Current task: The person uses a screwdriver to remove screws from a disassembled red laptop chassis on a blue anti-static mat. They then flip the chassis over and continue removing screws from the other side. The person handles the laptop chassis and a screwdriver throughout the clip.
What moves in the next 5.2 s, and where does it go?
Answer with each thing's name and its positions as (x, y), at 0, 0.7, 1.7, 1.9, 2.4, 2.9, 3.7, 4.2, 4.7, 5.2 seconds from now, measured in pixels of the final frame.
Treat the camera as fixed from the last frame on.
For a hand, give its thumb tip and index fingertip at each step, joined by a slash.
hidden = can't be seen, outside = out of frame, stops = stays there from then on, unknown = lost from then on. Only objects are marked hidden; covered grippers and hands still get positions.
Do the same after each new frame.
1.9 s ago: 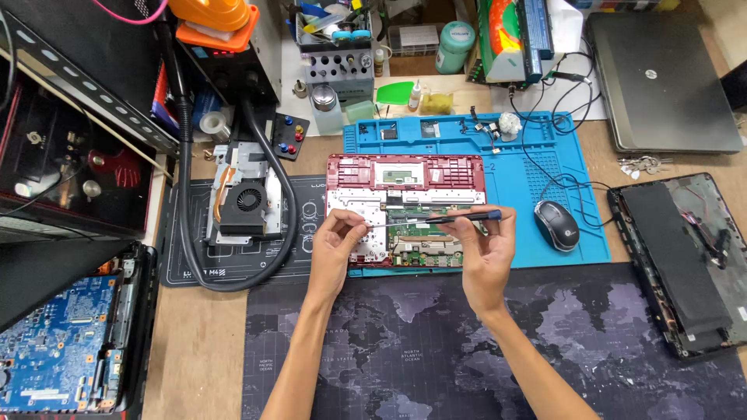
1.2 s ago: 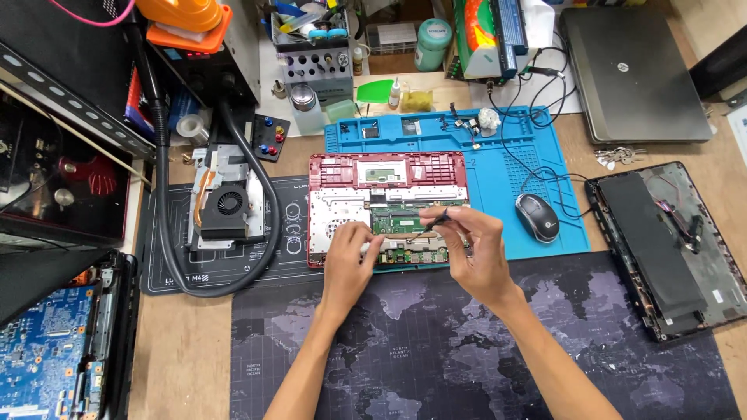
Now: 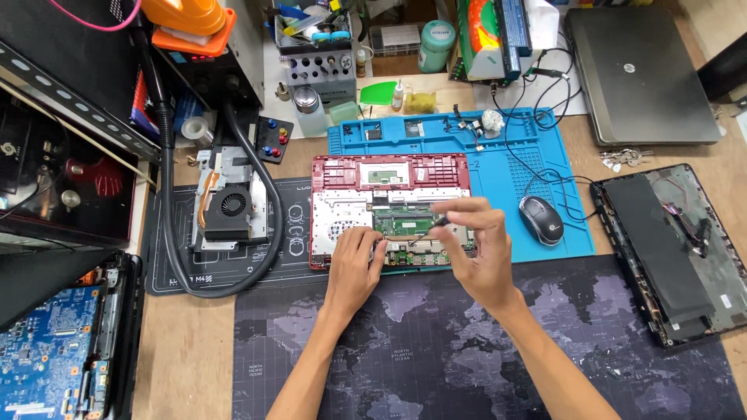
black precision screwdriver with blue cap: (439, 222) (434, 224) (445, 223) (444, 223) (421, 208) (410, 151) (275, 65) (275, 65) hidden hidden
left hand: (386, 243)/(382, 243) (386, 243)/(382, 240) (315, 216)/(307, 196) (316, 213)/(306, 192) (318, 215)/(313, 195) (317, 214)/(316, 198) (315, 213)/(318, 201) stops
right hand: (434, 228)/(450, 219) (433, 230)/(447, 225) (454, 225)/(466, 214) (447, 225)/(463, 218) (420, 214)/(429, 195) (397, 162)/(420, 138) (279, 78)/(281, 77) (287, 77)/(285, 71) (326, 79)/(323, 60) (322, 53)/(321, 47)

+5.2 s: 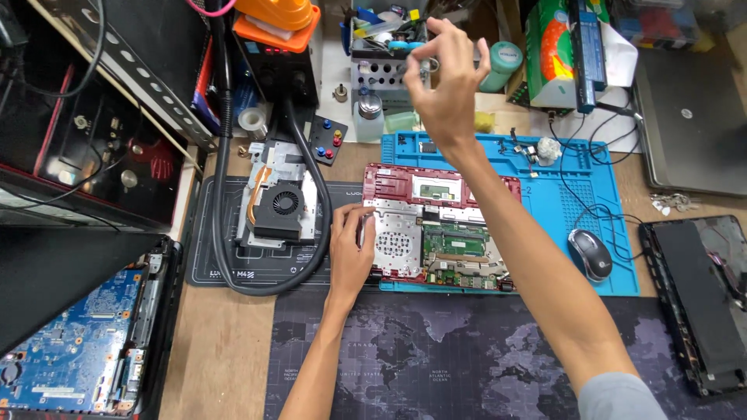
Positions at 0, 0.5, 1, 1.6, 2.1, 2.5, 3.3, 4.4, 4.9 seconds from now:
metal tweezers: hidden (517, 177) (474, 279) (466, 272) (467, 270) (472, 269) (468, 266) (498, 257) (554, 297)
left hand: (370, 220)/(375, 213) (370, 221)/(374, 214) (414, 281)/(423, 273) (418, 294)/(430, 280) (418, 293)/(430, 277) (419, 292)/(430, 277) (419, 293)/(432, 276) (424, 293)/(432, 275) (469, 300)/(476, 288)
right hand: (413, 63)/(414, 57) (511, 184)/(499, 167) (469, 292)/(456, 269) (469, 280)/(456, 262) (463, 276)/(449, 263) (467, 274)/(456, 260) (462, 269)/(451, 258) (493, 263)/(484, 251) (548, 306)/(541, 289)

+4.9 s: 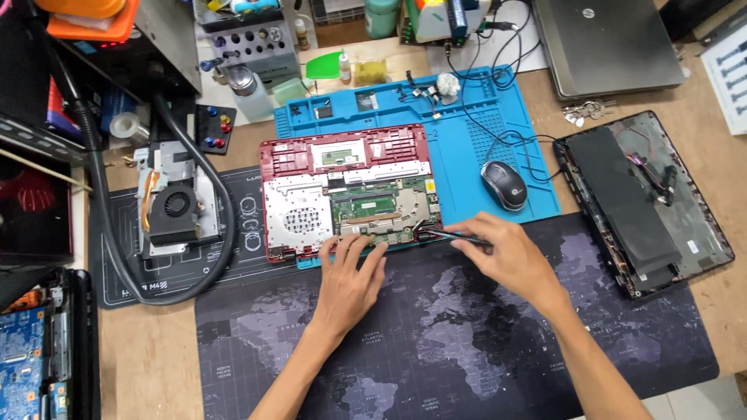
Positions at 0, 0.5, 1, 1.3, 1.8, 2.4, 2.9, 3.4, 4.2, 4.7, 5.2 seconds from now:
metal tweezers: (460, 237) (494, 241) (467, 256) (457, 264) (451, 262) (451, 264) (452, 261) (453, 258) (449, 212) (445, 206) (464, 174)
left hand: (382, 259)/(386, 246) (419, 230)/(416, 224) (416, 230)/(413, 226) (416, 231)/(415, 226) (416, 232)/(415, 226) (420, 230)/(420, 228) (418, 230)/(414, 227) (421, 226)/(419, 225) (422, 225)/(421, 217) (406, 242)/(410, 225) (412, 245)/(420, 223)
right hand: (455, 247)/(447, 232) (479, 247)/(470, 222) (435, 251)/(447, 249) (429, 251)/(437, 253) (428, 249)/(433, 252) (428, 250)/(432, 253) (430, 249)/(434, 251) (430, 249)/(435, 251) (437, 231)/(436, 230) (436, 225)/(441, 235) (446, 194)/(461, 203)

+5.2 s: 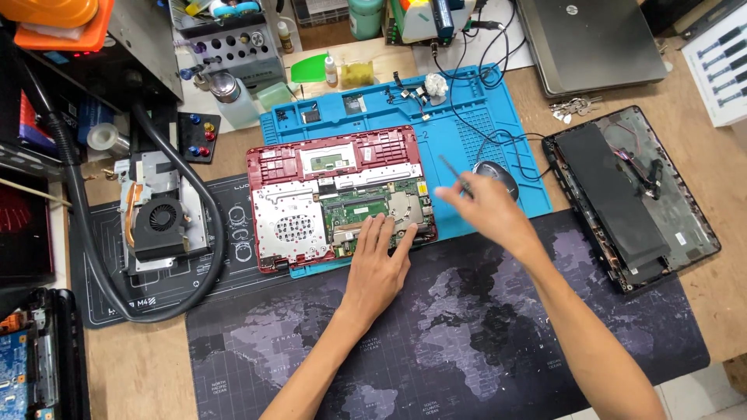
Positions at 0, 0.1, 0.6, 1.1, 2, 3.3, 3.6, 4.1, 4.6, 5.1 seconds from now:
black precision screwdriver with blue cap: hidden hidden hidden hidden hidden hidden hidden (192, 61) (174, 61) (455, 134)
metal tweezers: (456, 176) (473, 170) (445, 199) (444, 195) (449, 196) (231, 45) hidden hidden hidden hidden
left hand: (406, 249)/(414, 227) (405, 249)/(414, 228) (406, 248)/(415, 227) (412, 248)/(415, 227) (244, 209)/(253, 198) (213, 200)/(241, 180) (212, 200)/(242, 180) (214, 199)/(242, 181) (212, 199)/(241, 181) (247, 195)/(257, 185)
right hand: (439, 197)/(454, 205) (456, 188)/(469, 198) (426, 229)/(447, 222) (424, 228)/(446, 218) (445, 208)/(439, 180) (227, 50)/(228, 47) (225, 60)/(216, 40) (223, 71)/(198, 57) (167, 74)/(161, 58) (459, 132)/(476, 130)

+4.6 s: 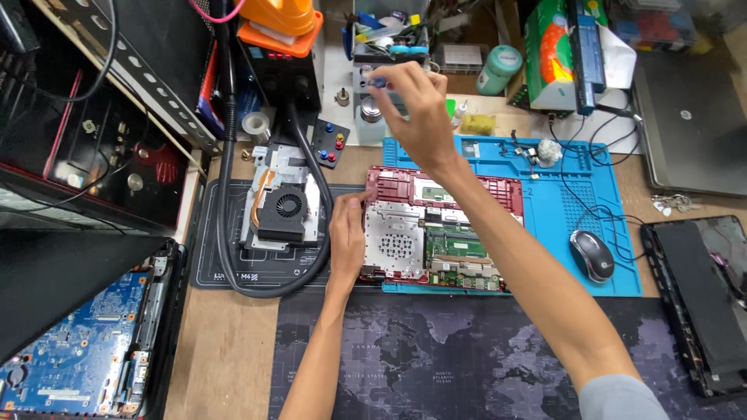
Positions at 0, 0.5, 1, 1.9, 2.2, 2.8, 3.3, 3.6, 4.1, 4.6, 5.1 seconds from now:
black precision screwdriver with blue cap: (378, 83) (590, 199) (585, 210) (581, 209) (583, 209) (598, 215) (580, 255) (583, 273) (584, 282) (643, 281) (616, 274)
left hand: (353, 201)/(374, 191) (376, 204)/(383, 198) (467, 191)/(470, 183) (484, 147)/(486, 153) (494, 152)/(492, 153) (470, 229)/(468, 232) (452, 255)/(458, 255) (458, 266)/(465, 268) (475, 273)/(478, 274) (529, 301)/(505, 244) (527, 307)/(530, 282)
right hand: (369, 91)/(369, 78) (593, 198)/(610, 200) (583, 213)/(592, 213) (580, 214)/(586, 213) (581, 214)/(588, 214) (601, 218)/(609, 218) (597, 259)/(606, 248) (598, 277)/(606, 267) (600, 282)/(609, 281) (643, 280)/(717, 281) (610, 278)/(649, 269)

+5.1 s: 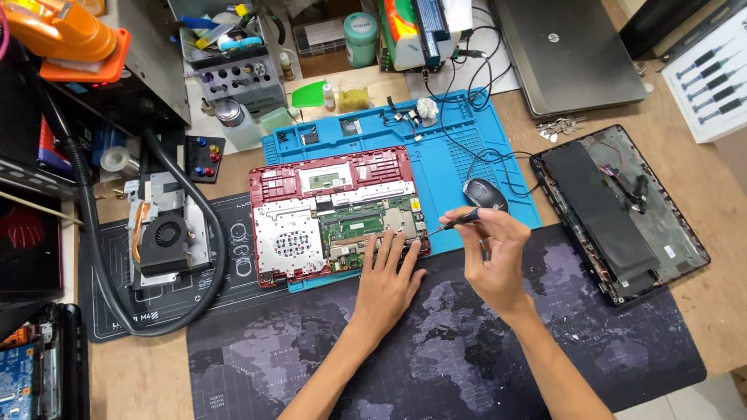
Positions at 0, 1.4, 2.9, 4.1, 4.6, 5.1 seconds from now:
black precision screwdriver with blue cap: (458, 220) (456, 219) (447, 218) (418, 159) stops
left hand: (425, 269)/(419, 244) (424, 270)/(419, 244) (423, 270)/(419, 244) (392, 212)/(390, 201) (365, 130)/(381, 121) (359, 128)/(372, 123)
right hand: (461, 224)/(483, 208) (448, 219)/(471, 211) (459, 214)/(465, 209) (424, 179)/(422, 163) stops

